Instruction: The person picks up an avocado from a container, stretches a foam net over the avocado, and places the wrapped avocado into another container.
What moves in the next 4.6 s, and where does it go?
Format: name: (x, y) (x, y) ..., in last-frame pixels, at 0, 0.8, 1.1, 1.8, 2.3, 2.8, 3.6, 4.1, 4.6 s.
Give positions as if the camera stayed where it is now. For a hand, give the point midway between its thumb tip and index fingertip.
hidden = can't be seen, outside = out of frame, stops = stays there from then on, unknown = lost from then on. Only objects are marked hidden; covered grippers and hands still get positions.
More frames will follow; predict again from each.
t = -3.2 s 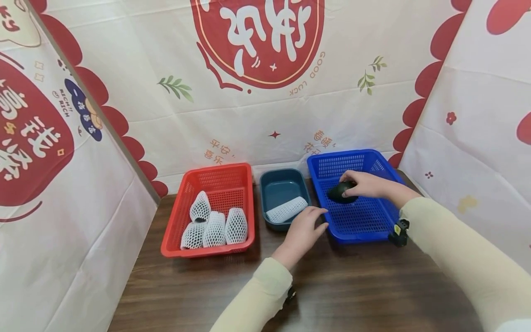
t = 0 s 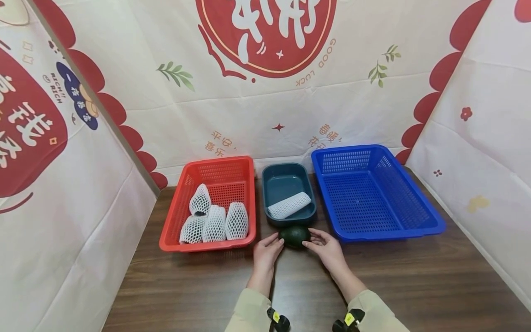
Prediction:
left hand: (289, 236) (290, 237) (289, 237) (286, 242) (292, 244) (296, 226) (299, 206) stops
right hand: (315, 235) (315, 235) (316, 235) (320, 242) (313, 249) (314, 229) (313, 234) (312, 241) (313, 242)

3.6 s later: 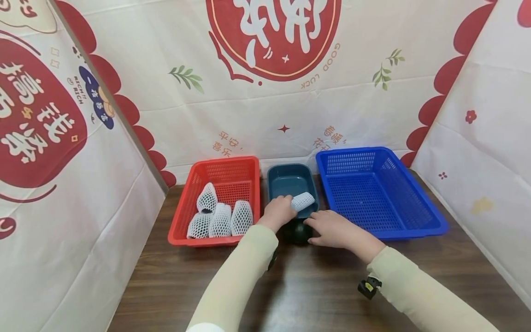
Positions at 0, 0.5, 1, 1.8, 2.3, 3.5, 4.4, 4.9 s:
white foam net sleeve: (297, 204) (298, 203) (300, 203) (299, 194) (299, 193) (282, 207) (276, 214) (274, 213)
left hand: (303, 205) (304, 205) (307, 206) (306, 197) (307, 194) (290, 207) (285, 214) (284, 214)
right hand: (316, 233) (315, 239) (315, 240) (317, 234) (315, 230) (308, 231) (305, 237) (306, 235)

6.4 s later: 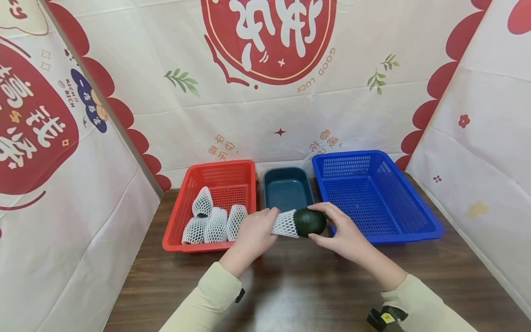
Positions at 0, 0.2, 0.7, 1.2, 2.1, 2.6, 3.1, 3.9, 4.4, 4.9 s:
dark green avocado: (308, 222) (305, 222) (303, 222) (297, 221) (294, 222) (291, 221) (290, 220) (291, 223) (294, 220) (298, 214)
white foam net sleeve: (280, 223) (281, 222) (284, 223) (282, 222) (281, 222) (284, 221) (286, 220) (289, 223) (292, 220) (295, 214)
left hand: (288, 223) (290, 222) (294, 223) (297, 222) (297, 218) (300, 216) (302, 216) (304, 217) stops
right hand: (316, 222) (313, 222) (310, 222) (310, 221) (310, 222) (307, 220) (306, 221) (306, 222) (303, 216) (309, 213)

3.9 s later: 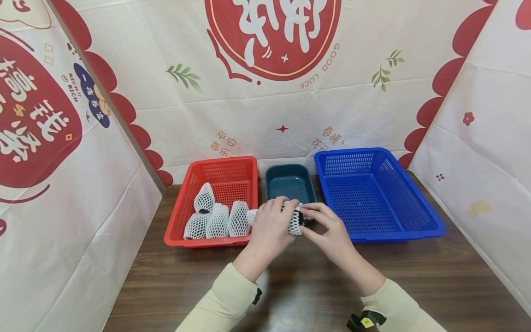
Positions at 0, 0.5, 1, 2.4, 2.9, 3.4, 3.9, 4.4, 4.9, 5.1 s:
dark green avocado: (293, 219) (296, 217) (300, 212) (291, 209) (288, 210) (285, 209) (287, 207) (286, 210) (287, 213) (283, 214)
white foam net sleeve: (290, 219) (294, 217) (297, 211) (288, 202) (286, 202) (284, 200) (285, 200) (284, 203) (286, 208) (281, 209)
left hand: (306, 214) (309, 213) (308, 215) (286, 199) (292, 197) (291, 195) (293, 197) (289, 197) (285, 207) (284, 210)

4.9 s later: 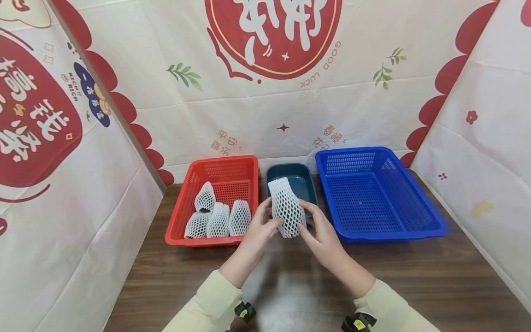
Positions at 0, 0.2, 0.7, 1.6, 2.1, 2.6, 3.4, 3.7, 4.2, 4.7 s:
dark green avocado: (288, 213) (283, 214) (260, 210) (235, 188) (241, 189) (244, 194) stops
white foam net sleeve: (286, 207) (281, 208) (259, 205) (235, 184) (240, 185) (243, 190) stops
left hand: (286, 207) (284, 210) (265, 204) (244, 186) (245, 184) (250, 191) (253, 200) (253, 198) (249, 191) (242, 185)
right hand: (307, 213) (302, 213) (283, 216) (258, 239) (257, 238) (257, 238) (258, 240) (258, 240) (259, 241) (273, 229)

